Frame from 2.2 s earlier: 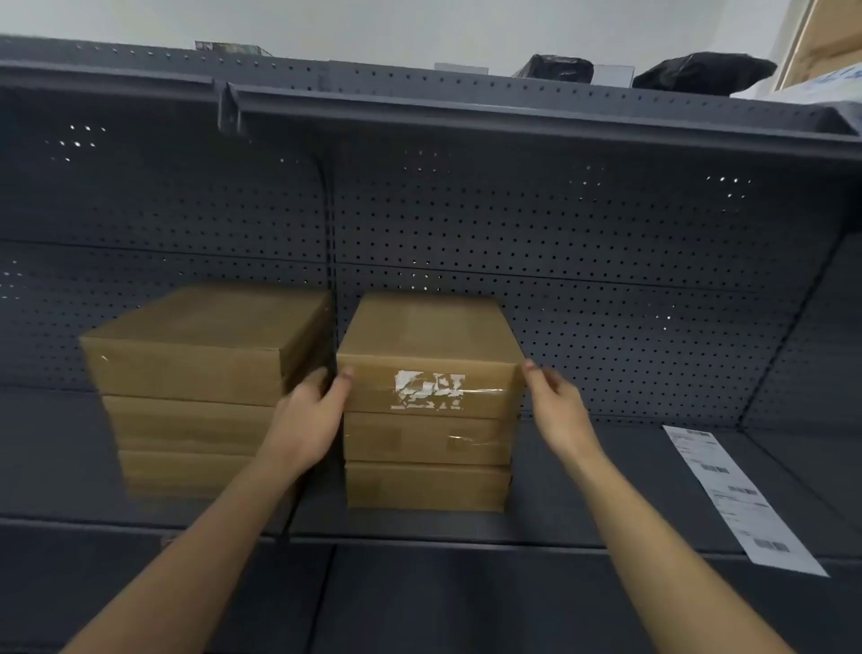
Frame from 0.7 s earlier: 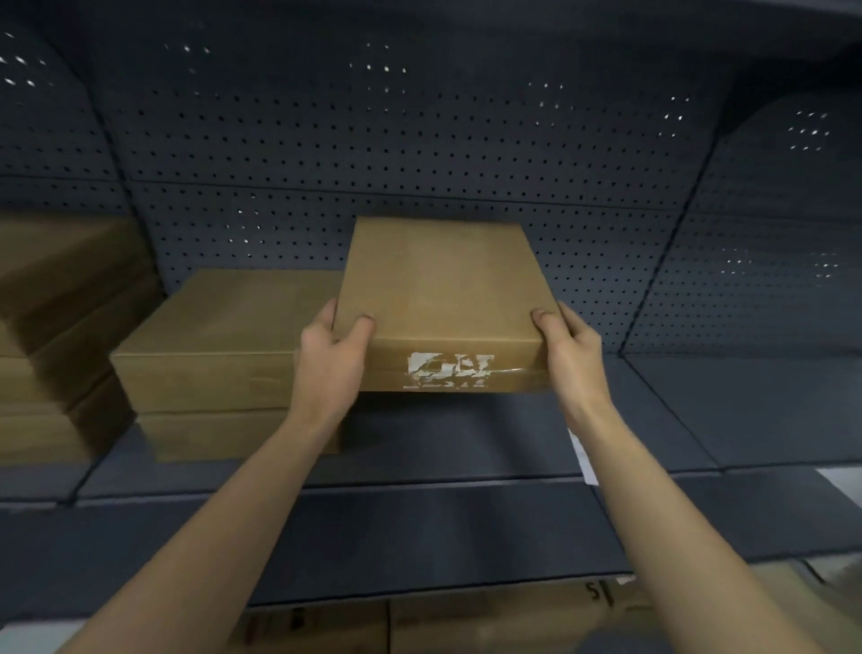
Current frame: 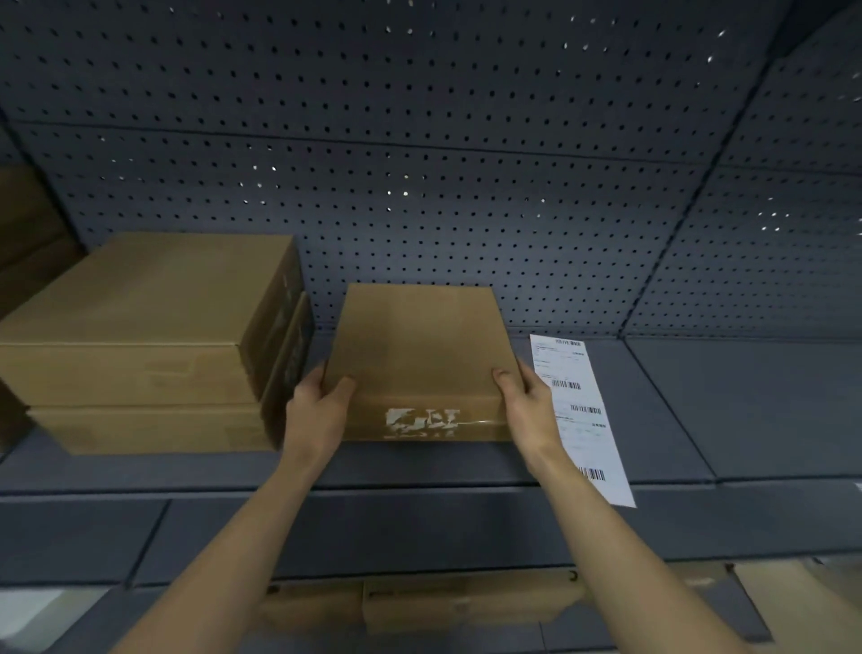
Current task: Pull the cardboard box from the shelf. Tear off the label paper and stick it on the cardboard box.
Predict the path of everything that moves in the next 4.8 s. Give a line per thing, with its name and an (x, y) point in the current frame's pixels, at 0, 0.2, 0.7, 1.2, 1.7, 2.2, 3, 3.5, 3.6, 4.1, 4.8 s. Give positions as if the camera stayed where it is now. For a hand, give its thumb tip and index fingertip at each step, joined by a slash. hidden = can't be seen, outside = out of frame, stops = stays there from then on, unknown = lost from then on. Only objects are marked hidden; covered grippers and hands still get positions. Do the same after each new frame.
white shipping label: (593, 452) (593, 452) (593, 452) (593, 452) (583, 453) (585, 464) (591, 469) (615, 475) (615, 468) (618, 475) (600, 477)
label strip with backing paper: (579, 411) (579, 411) (579, 411) (579, 411) (579, 414) (580, 423) (587, 426) (607, 432) (607, 426) (612, 419) (607, 400)
left hand: (352, 369)/(347, 353) (353, 386)/(352, 369) (354, 380)/(329, 348) (507, 392)/(514, 374) (590, 463)/(573, 450) (590, 487)/(572, 515) (580, 500)/(583, 526) (616, 514)/(618, 517) (613, 510)/(618, 508) (593, 420)/(595, 418) (610, 423)/(626, 419)
right hand: (498, 371)/(494, 359) (495, 380)/(490, 370) (525, 381)/(522, 379) (620, 440)/(620, 431) (616, 469)/(620, 451) (619, 496)/(622, 454) (625, 502)/(630, 451) (641, 452)/(637, 437) (644, 453)/(642, 429) (649, 460)/(638, 433) (622, 421)/(611, 402)

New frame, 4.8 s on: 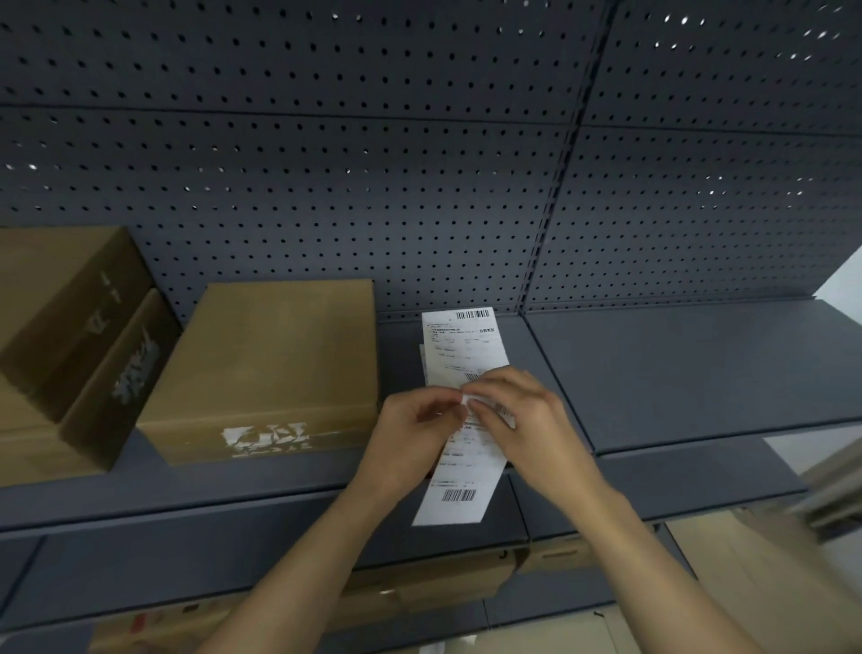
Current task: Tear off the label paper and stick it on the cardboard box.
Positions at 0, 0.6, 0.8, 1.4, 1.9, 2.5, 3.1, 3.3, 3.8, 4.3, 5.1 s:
white shipping label: (465, 465) (482, 457) (472, 449) (485, 398) (566, 335) (628, 273) (541, 270) (513, 295) (423, 362) (294, 347) (271, 324)
label strip with backing paper: (465, 384) (472, 386) (470, 385) (452, 362) (457, 371) (467, 374) (471, 420) (469, 427) (474, 416) stops
left hand: (461, 409)/(476, 404) (467, 389)/(478, 397) (458, 382)/(467, 391) (446, 382)/(457, 398) (448, 400)/(459, 410) (444, 418)/(455, 433) (441, 424)/(451, 443) (435, 431)/(450, 445) (364, 345)/(354, 317) (246, 333)/(255, 348) (228, 336)/(237, 325)
right hand: (475, 406)/(464, 387) (480, 407)/(478, 399) (492, 408)/(488, 403) (576, 354)/(576, 356) (641, 280)/(643, 281) (717, 212)/(724, 210) (630, 206)/(627, 200) (581, 225)/(581, 218) (428, 288)/(415, 277) (293, 261)/(300, 219) (290, 323)/(293, 330)

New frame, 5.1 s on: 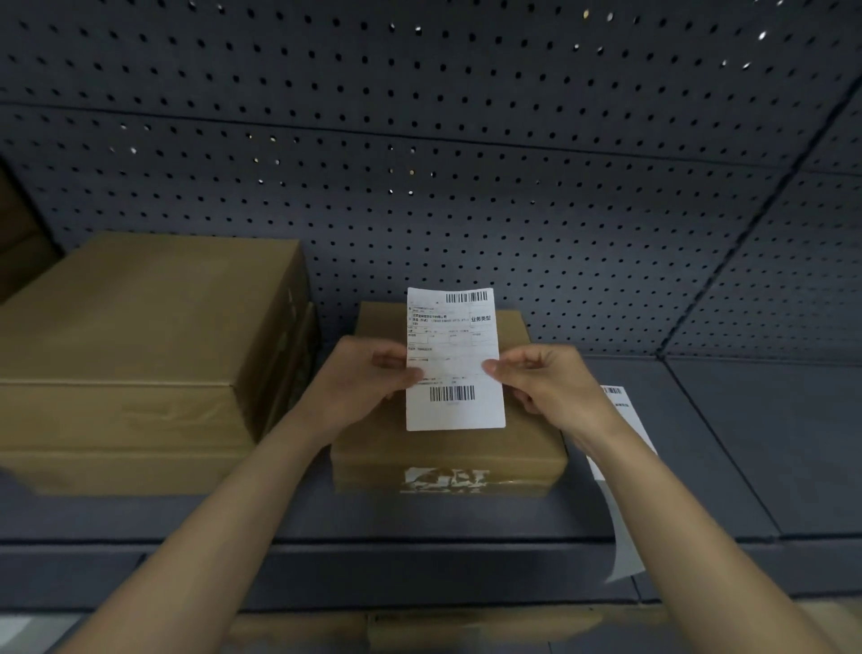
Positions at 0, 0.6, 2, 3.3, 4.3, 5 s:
white shipping label: (454, 359) (450, 358) (449, 359) (448, 375) stops
left hand: (422, 371)/(431, 361) (425, 390)/(426, 360) (425, 405)/(437, 362) (420, 383)/(393, 342) (404, 336)/(385, 310) (386, 361)/(354, 331)
right hand: (486, 364)/(484, 370) (476, 385)/(482, 376) (472, 390)/(480, 379) (470, 388)/(488, 344) (479, 331)/(492, 316) (459, 417)/(456, 357)

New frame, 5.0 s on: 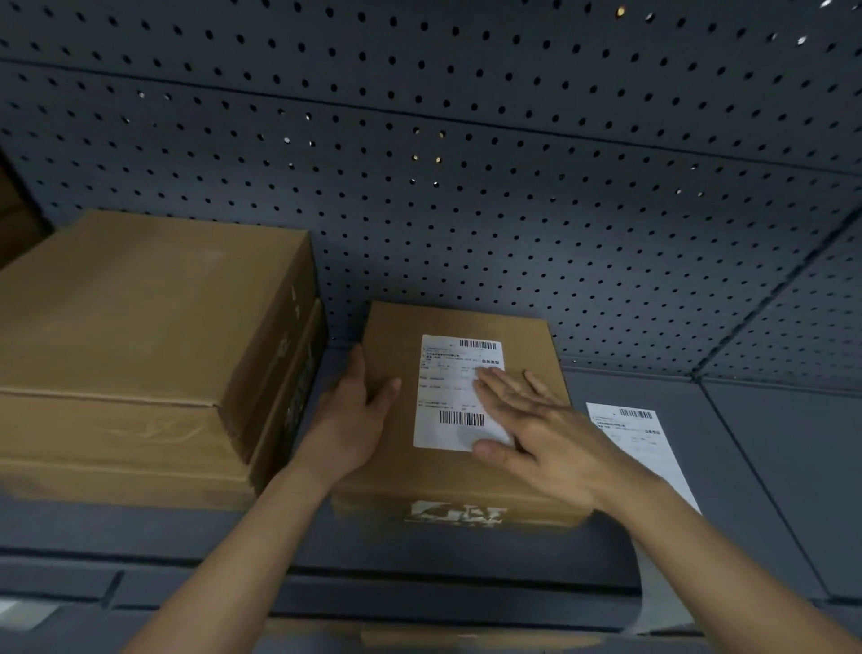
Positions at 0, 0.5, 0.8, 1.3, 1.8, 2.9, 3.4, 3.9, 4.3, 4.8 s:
left hand: (396, 372)/(363, 335) (394, 369)/(362, 333) (393, 372)/(366, 336) (394, 369)/(362, 333) (374, 362)/(356, 334) stops
right hand: (477, 450)/(475, 373) (443, 510)/(452, 391) (440, 490)/(438, 387) (434, 405)/(449, 338) (406, 516)/(399, 409) (442, 380)/(467, 318) (388, 386)/(422, 321) (411, 427)/(445, 347) (385, 538)/(412, 404) (492, 424)/(507, 366)

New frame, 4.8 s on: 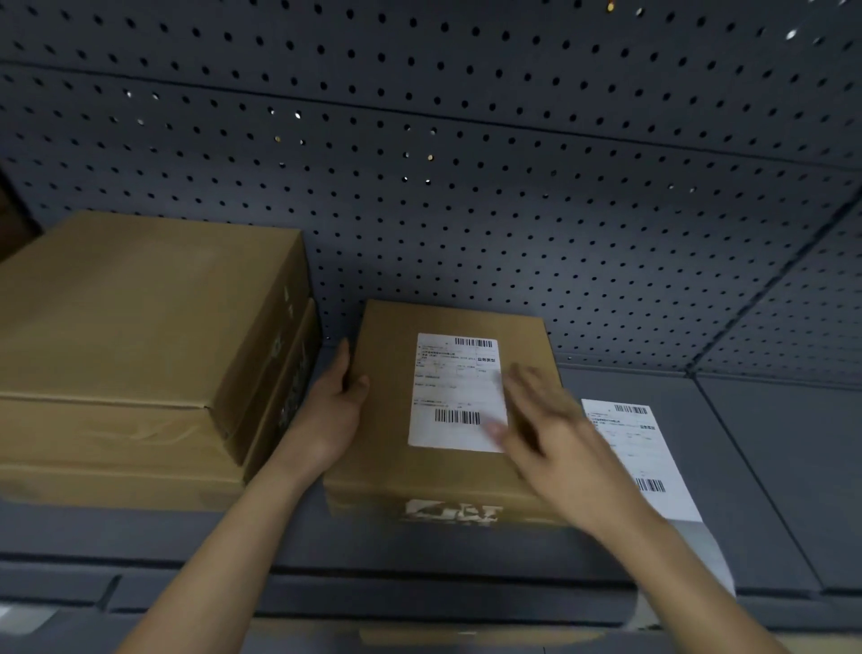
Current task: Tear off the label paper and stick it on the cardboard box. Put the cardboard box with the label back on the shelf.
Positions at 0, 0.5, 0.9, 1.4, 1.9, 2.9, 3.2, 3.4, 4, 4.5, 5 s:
cardboard box with torn sticker residue: (453, 410) (457, 414) (481, 411) (627, 456) outside outside (854, 434) (839, 432) (812, 432) (802, 417) (802, 417)
white shipping label: (457, 392) (460, 395) (484, 398) (645, 452) outside outside outside outside outside stops
left hand: (368, 364)/(348, 328) (366, 409)/(376, 395) (370, 409)/(384, 380) (508, 445)/(524, 391) outside (840, 448)/(851, 421) (828, 434)/(845, 414) (856, 436)/(819, 413) (818, 435)/(826, 422) (829, 428)/(758, 401) (727, 609)/(670, 551)
right hand: (485, 422)/(500, 363) (548, 410)/(533, 400) (588, 417)/(575, 392) (781, 514)/(774, 469) outside outside outside outside outside outside (816, 463)/(771, 425)

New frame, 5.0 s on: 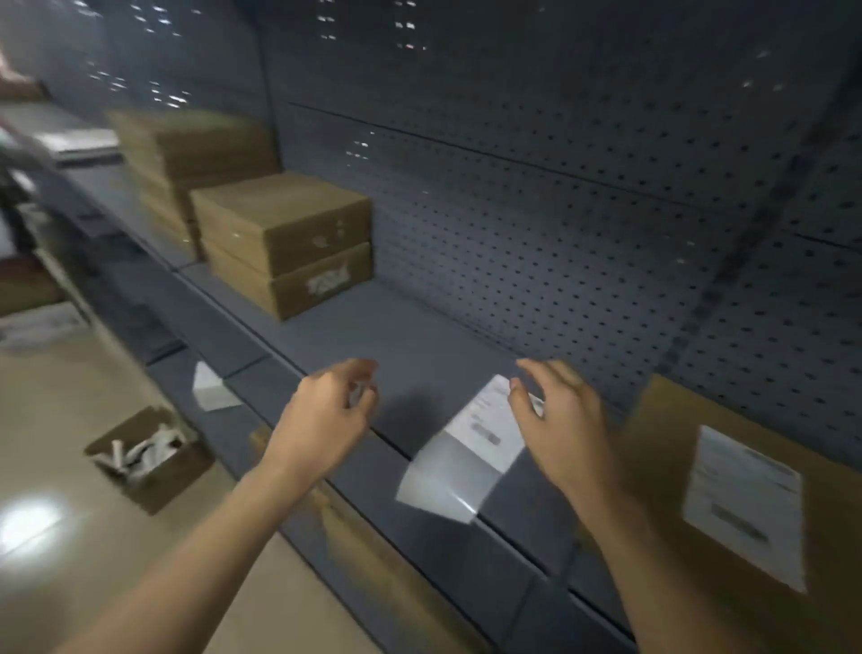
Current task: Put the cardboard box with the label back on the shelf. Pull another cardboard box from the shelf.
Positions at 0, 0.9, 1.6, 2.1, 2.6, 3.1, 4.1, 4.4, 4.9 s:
plain taped cardboard box: (283, 220) (283, 220) (283, 220) (277, 219) (299, 223) (368, 275) (389, 315) stops
left hand: (369, 383)/(378, 364) (90, 265)/(101, 261) (222, 176)/(226, 166) (234, 185)/(253, 192) (263, 192)/(280, 193) (326, 240)/(342, 238) (351, 287)/(364, 287) (349, 289)/(357, 289) (366, 293)/(379, 265)
right hand: (515, 384)/(521, 365) (191, 257)/(206, 245) (288, 205)/(326, 207) (295, 218)/(321, 227) (326, 230)/(334, 231) (417, 291)/(421, 288) (443, 342)/(438, 333) (444, 339)/(443, 329) (493, 371)/(520, 370)

